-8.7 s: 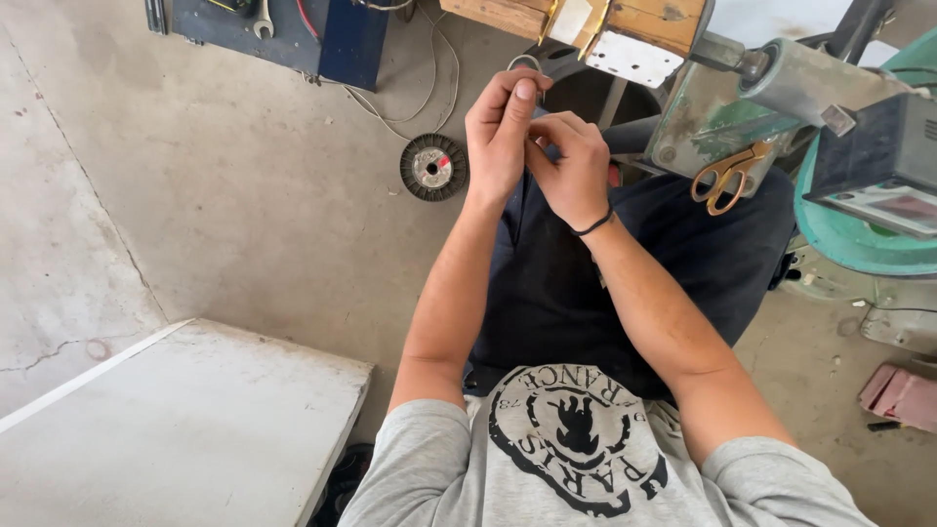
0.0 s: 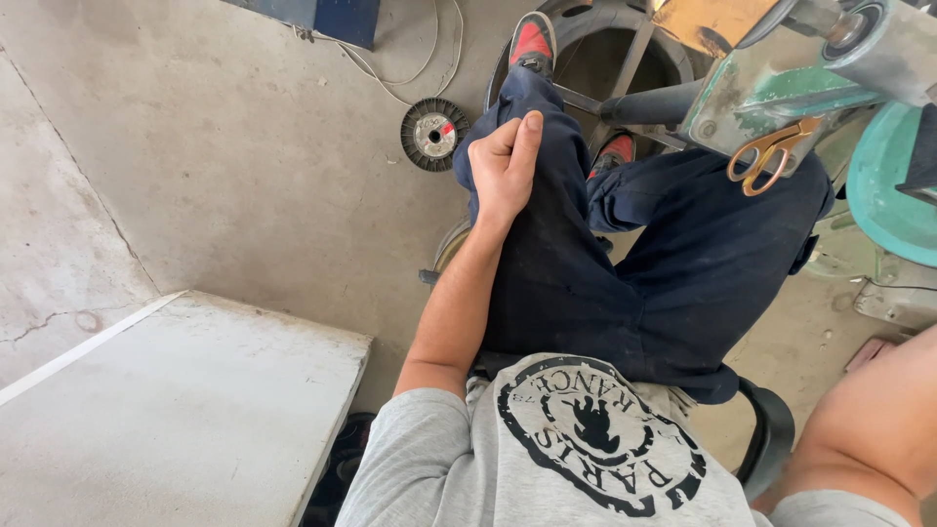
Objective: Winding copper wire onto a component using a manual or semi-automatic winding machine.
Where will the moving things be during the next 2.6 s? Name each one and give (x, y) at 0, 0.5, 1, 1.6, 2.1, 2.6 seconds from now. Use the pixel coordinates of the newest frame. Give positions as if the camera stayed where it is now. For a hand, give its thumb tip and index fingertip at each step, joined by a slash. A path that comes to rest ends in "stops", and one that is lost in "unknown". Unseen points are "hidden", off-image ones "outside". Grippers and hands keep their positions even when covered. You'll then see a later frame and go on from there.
left hand: (531, 114)/(522, 168) (528, 114)/(519, 169) (530, 118)/(516, 172) (494, 158)/(470, 184) (449, 165)/(444, 159) (575, 49)/(596, 33)

